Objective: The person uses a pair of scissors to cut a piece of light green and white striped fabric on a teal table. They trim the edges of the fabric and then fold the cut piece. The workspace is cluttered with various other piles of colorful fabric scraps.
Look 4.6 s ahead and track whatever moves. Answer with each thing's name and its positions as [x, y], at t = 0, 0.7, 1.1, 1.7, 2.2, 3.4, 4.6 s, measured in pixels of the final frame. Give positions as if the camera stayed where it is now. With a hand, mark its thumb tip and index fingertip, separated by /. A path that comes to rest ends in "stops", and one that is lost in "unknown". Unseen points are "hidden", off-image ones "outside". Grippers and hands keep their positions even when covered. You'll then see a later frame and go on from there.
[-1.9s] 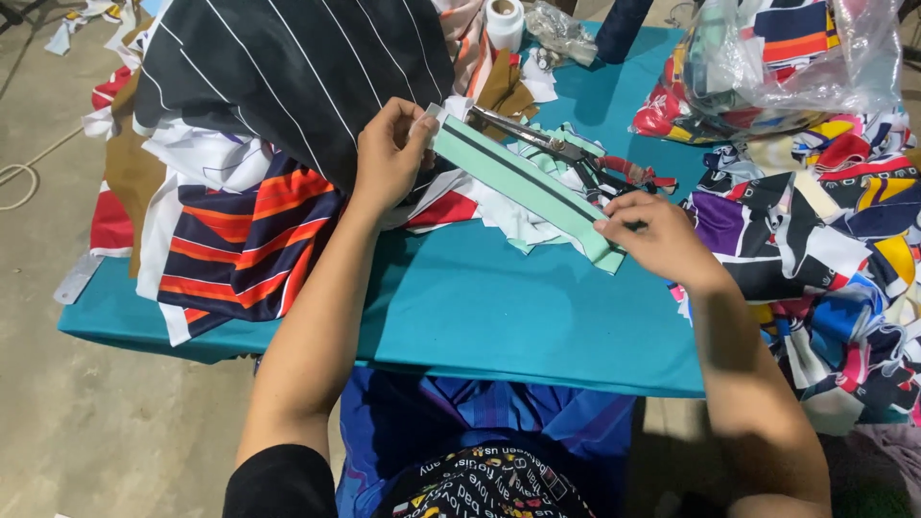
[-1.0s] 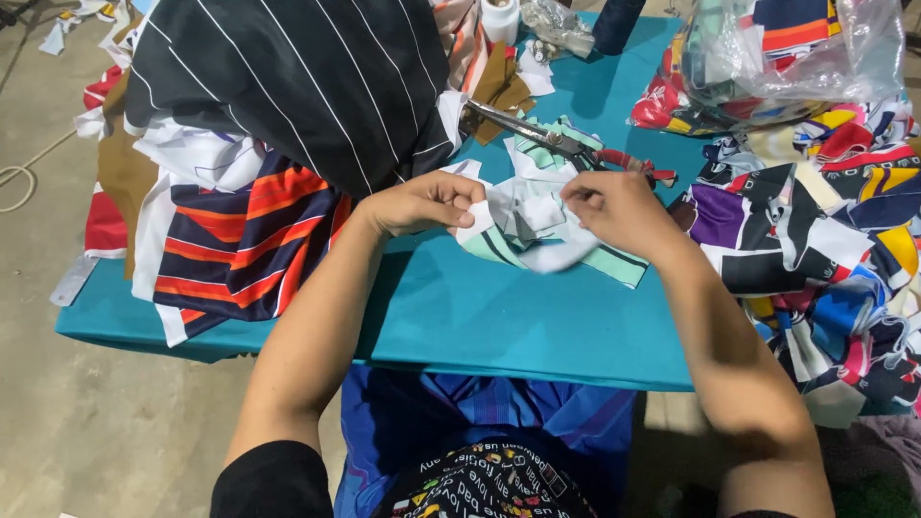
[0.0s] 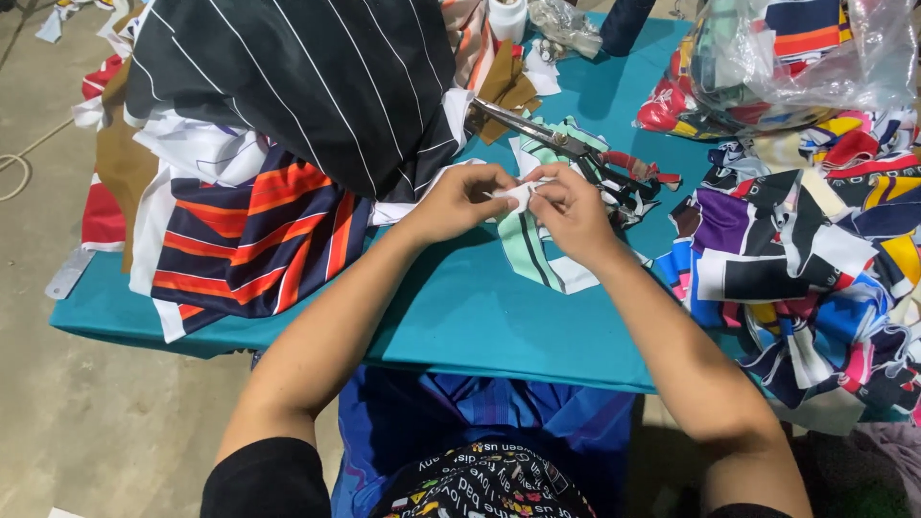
mint green fabric strip with black stripe and white edges: [532, 248] [530, 243] [531, 247] [543, 226] [538, 226] [526, 222] [532, 232]
left hand: [518, 202]/[523, 197] [510, 184]/[511, 179] [497, 231]/[505, 218] [517, 203]/[526, 199] [513, 202]/[517, 192] [512, 180]/[520, 165] [524, 197]/[530, 183]
right hand: [532, 200]/[525, 183] [530, 192]/[533, 183] [560, 176]/[560, 152] [544, 184]/[545, 159] [543, 185]/[545, 167] [524, 195]/[530, 185] [524, 189]/[526, 196]

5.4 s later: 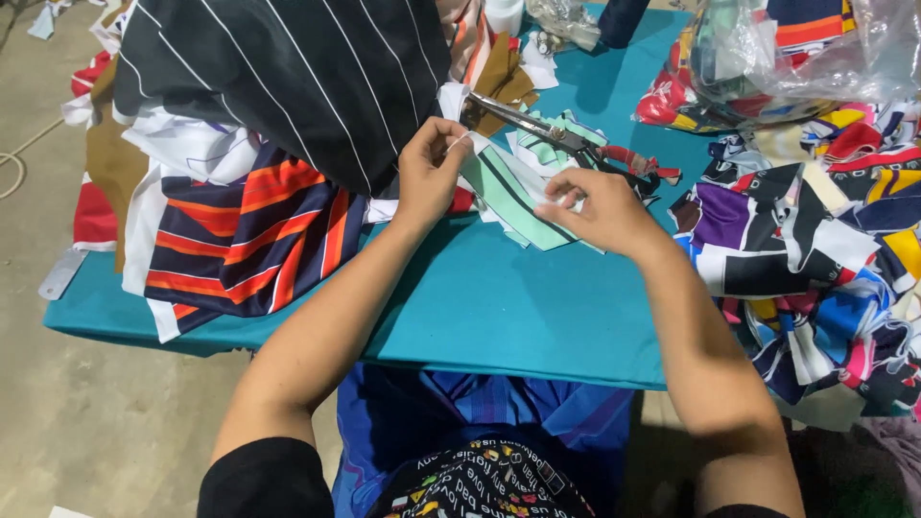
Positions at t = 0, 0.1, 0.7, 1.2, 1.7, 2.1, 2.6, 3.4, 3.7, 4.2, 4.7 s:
mint green fabric strip with black stripe and white edges: [511, 194] [510, 193] [525, 194] [520, 205] [476, 215] [484, 206] [516, 182] [537, 187] [549, 200] [543, 202] [468, 193]
left hand: [466, 139]/[467, 135] [463, 138]/[465, 135] [429, 112]/[432, 113] [431, 118]/[431, 117] [425, 129]/[422, 123] [416, 126]/[415, 120] [408, 125]/[407, 117] [432, 152]/[438, 145] [449, 171]/[455, 156] [442, 174]/[454, 174] [442, 172]/[451, 179]
right hand: [543, 212]/[550, 197] [548, 219]/[554, 203] [598, 263]/[609, 267] [627, 259]/[662, 263] [516, 260]/[508, 228] [555, 218]/[544, 229] [617, 219]/[617, 234] [632, 205]/[630, 202] [641, 203]/[647, 195] [633, 186]/[633, 183] [477, 182]/[481, 174]

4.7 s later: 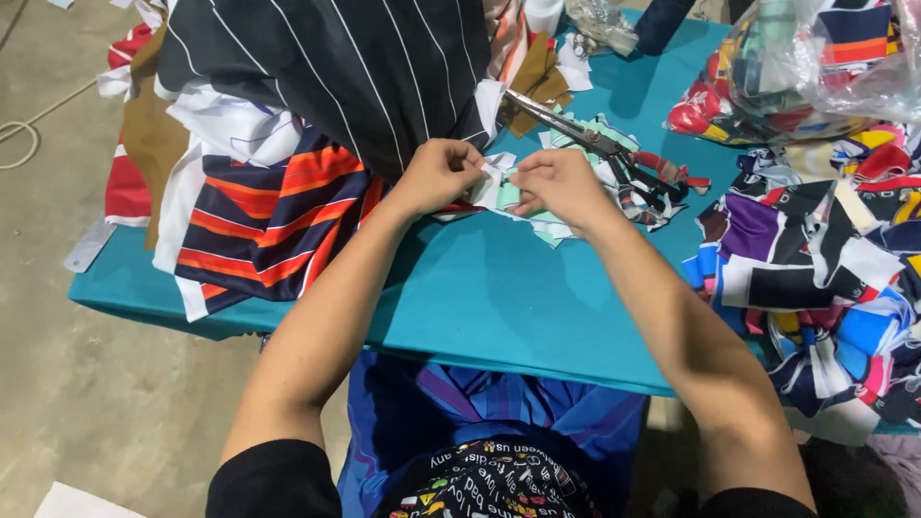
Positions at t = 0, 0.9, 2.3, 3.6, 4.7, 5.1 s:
mint green fabric strip with black stripe and white edges: [502, 190] [524, 199] [541, 186] [562, 185] [554, 191] [534, 196]
left hand: [479, 168]/[487, 175] [486, 176]/[495, 174] [499, 179]/[516, 167] [520, 187]/[530, 177] [523, 185]/[532, 188] [538, 180]/[534, 190]
right hand: [512, 180]/[514, 172] [585, 190]/[570, 137] [575, 188]/[569, 184] [612, 175]/[592, 170] [586, 177]/[587, 157] [550, 191]/[547, 163]

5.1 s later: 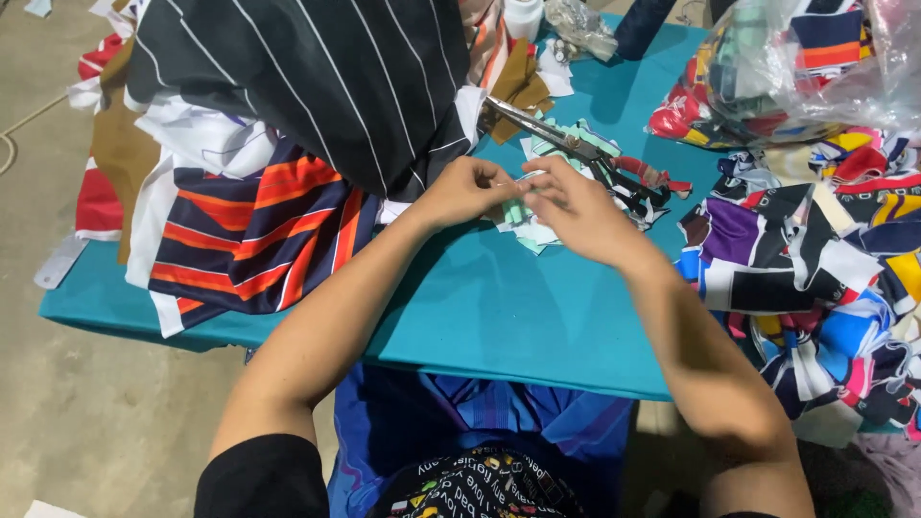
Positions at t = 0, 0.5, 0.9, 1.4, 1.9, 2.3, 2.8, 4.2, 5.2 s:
mint green fabric strip with black stripe and white edges: [515, 203] [539, 200] [532, 196] [535, 196] [540, 205] [531, 197] stops
left hand: [519, 187]/[516, 197] [516, 199]/[528, 191] [512, 196]/[523, 185] [512, 204]/[520, 194] [531, 210]/[538, 207] [530, 211]/[528, 213] [529, 206]/[531, 200] [523, 183]/[531, 181] [525, 204]/[533, 192]
right hand: [531, 198]/[527, 169] [563, 203]/[541, 156] [547, 199]/[538, 197] [558, 190]/[554, 181] [558, 201]/[547, 196] [555, 188]/[547, 175] [544, 191]/[539, 196] [552, 198]/[532, 192] [537, 204]/[532, 191]

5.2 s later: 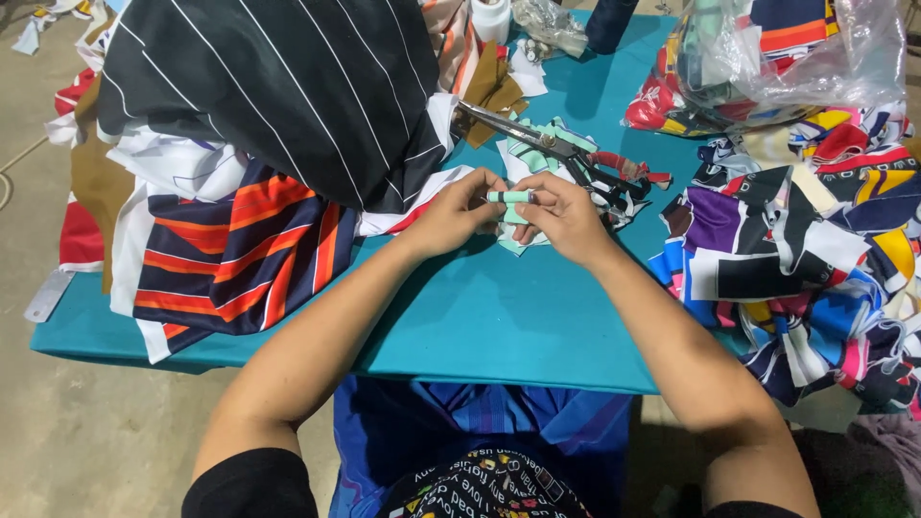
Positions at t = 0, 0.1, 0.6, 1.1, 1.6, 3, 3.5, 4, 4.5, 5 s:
left hand: [505, 208]/[512, 196] [499, 206]/[508, 194] [495, 206]/[505, 192] [501, 205]/[506, 191] [503, 203]/[506, 178] [519, 220]/[536, 179] [505, 192]/[499, 170] [506, 195]/[507, 177] [503, 201]/[508, 185] [507, 202]/[519, 178]
right hand: [516, 207]/[511, 195] [514, 214]/[508, 195] [527, 207]/[511, 197] [520, 213]/[511, 196] [521, 212]/[521, 198] [520, 207]/[519, 211] [516, 207]/[518, 179] [508, 204]/[516, 187] [513, 203]/[517, 189] [519, 208]/[534, 186]

